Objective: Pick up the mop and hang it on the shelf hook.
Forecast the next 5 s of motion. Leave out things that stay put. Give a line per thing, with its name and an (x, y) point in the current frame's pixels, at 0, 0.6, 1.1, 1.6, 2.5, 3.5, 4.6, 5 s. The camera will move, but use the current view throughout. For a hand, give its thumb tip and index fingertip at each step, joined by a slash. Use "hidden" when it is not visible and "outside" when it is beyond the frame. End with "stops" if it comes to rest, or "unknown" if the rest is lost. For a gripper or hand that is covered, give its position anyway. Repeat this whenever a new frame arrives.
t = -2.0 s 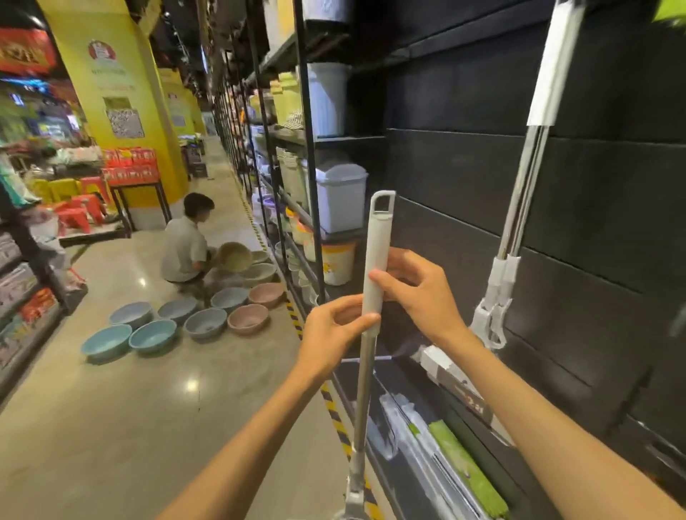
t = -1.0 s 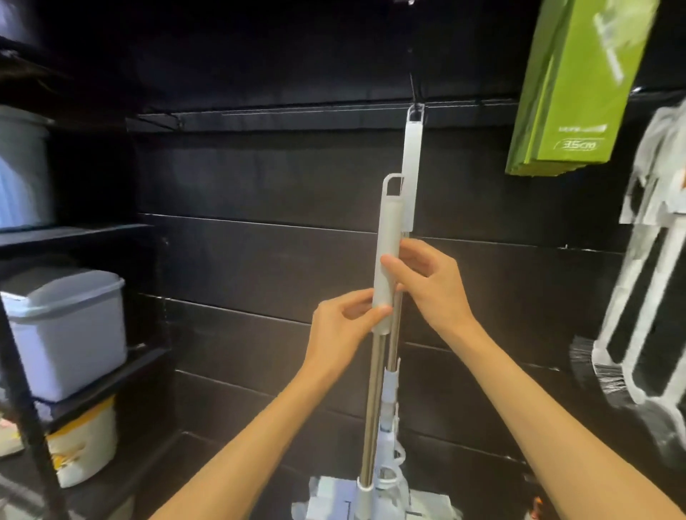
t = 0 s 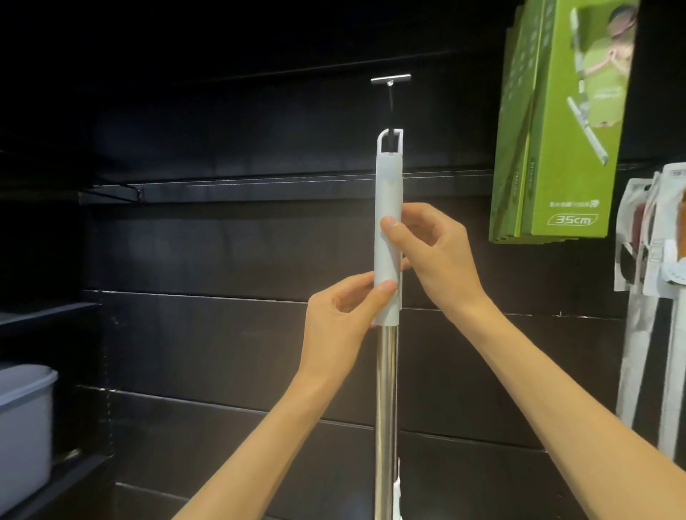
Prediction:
white mop with steel pole: (386, 402) (388, 396) (390, 405) (390, 360) hidden hidden hidden hidden
left hand: (386, 283)/(388, 269) (390, 285)/(390, 280) (391, 287)/(388, 285) (407, 425)/(403, 379) unknown
right hand: (389, 219)/(388, 211) (390, 238)/(392, 233) (391, 245)/(405, 234) (435, 375)/(447, 354) unknown

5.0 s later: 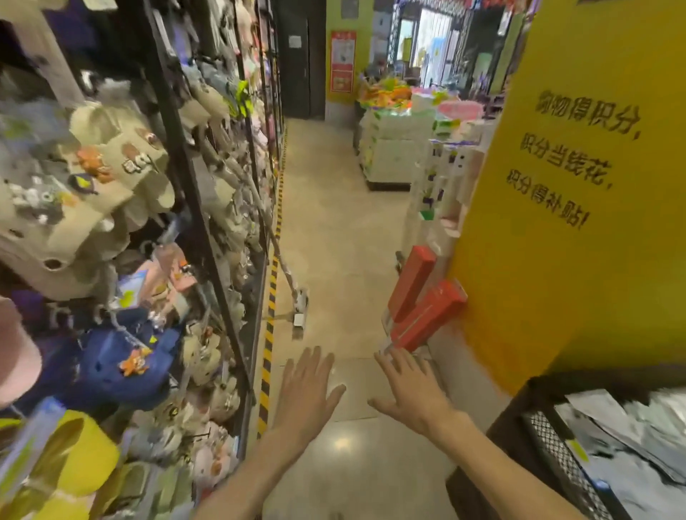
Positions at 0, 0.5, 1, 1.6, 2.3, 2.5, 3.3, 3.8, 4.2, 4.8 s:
white mop with steel pole: (281, 263) (281, 263) (281, 263) (281, 263) (277, 273) (283, 268) (279, 265) (281, 291) (301, 335) (330, 479)
left hand: (343, 382)/(332, 349) (335, 256)/(325, 246) (306, 206)/(297, 202) (268, 189)/(255, 189) (276, 201)/(264, 208) (282, 207)/(272, 209) (281, 199)/(278, 198) (292, 209)/(291, 216) (313, 238)/(308, 240) (332, 336)/(330, 330)
right hand: (369, 394)/(378, 348) (352, 263)/(358, 244) (324, 208)/(325, 196) (282, 180)/(278, 173) (276, 182)/(265, 182) (278, 187)/(267, 185) (278, 181)/(273, 182) (294, 191)/(289, 192) (313, 214)/(307, 215) (341, 303)/(340, 310)

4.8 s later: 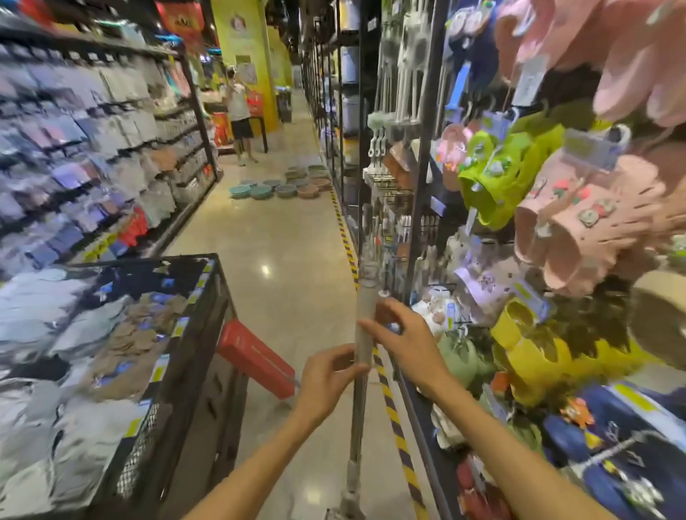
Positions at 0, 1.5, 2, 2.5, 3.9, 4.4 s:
white mop with steel pole: (358, 413) (302, 185) (300, 159) (312, 147) (349, 97) (350, 79)
left hand: (368, 364)/(371, 353) (302, 157)/(302, 153) (300, 135)/(300, 133) (314, 126)/(314, 123) (358, 86)/(361, 85) (360, 68)/(363, 68)
right hand: (363, 318)/(364, 304) (299, 136)/(298, 134) (298, 120)/(298, 118) (312, 113)/(314, 111) (357, 72)/(361, 72) (360, 54)/(363, 53)

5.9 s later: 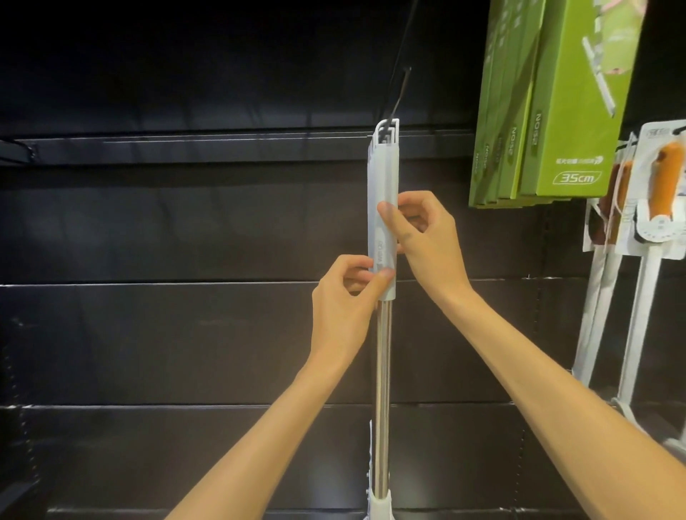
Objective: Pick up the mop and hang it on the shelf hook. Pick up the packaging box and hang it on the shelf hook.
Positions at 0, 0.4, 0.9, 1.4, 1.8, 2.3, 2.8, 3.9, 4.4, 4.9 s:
white mop with steel pole: (383, 402) (389, 462) stops
left hand: (387, 267)/(374, 261) (411, 358)/(409, 319) outside unknown
right hand: (384, 202)/(393, 201) (434, 306)/(445, 278) outside unknown

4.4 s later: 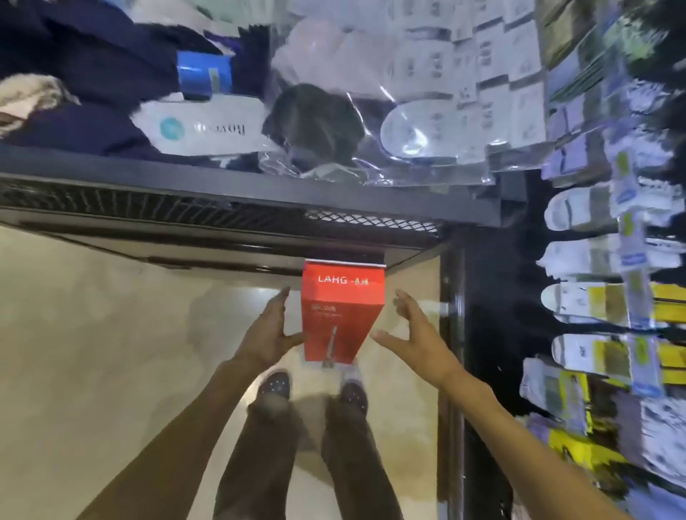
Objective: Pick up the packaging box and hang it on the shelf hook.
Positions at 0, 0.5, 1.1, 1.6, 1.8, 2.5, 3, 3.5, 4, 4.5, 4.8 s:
tall red mop packaging box: (338, 316) (334, 314) (314, 329) (61, 494) outside hidden hidden hidden hidden hidden hidden
left hand: (314, 337)/(290, 287) (323, 326)/(312, 295) (292, 359)/(274, 315) outside outside unknown
right hand: (370, 332)/(395, 290) (357, 311)/(371, 274) (327, 343)/(338, 287) outside unknown

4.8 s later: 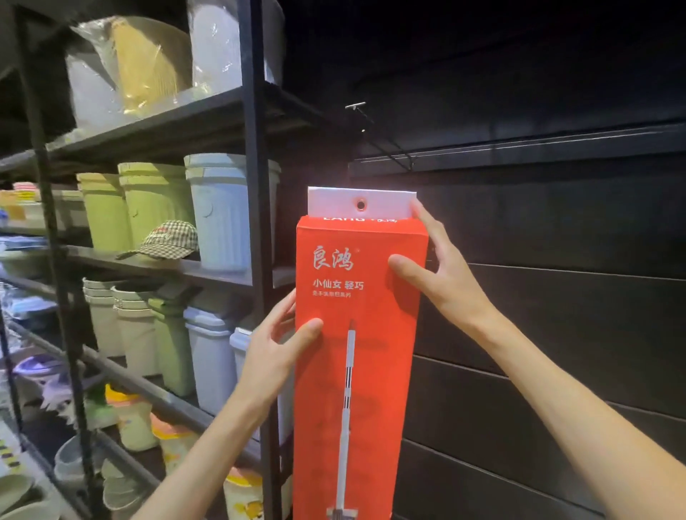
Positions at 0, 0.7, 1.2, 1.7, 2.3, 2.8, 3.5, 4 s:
tall red mop packaging box: (354, 365) (352, 273) (358, 265) (370, 271) (391, 277) (397, 275) (392, 274) (392, 274)
left hand: (324, 320)/(312, 288) (321, 227)/(323, 207) (327, 213)/(330, 200) (342, 218)/(346, 210) (369, 220)/(370, 216) (379, 219)/(379, 219) (432, 351)/(435, 322) outside
right hand: (390, 259)/(410, 198) (364, 176)/(394, 123) (368, 162)/(399, 114) (383, 175)/(412, 137) (405, 189)/(432, 164) (403, 191)/(435, 178) (458, 364)/(486, 318) outside

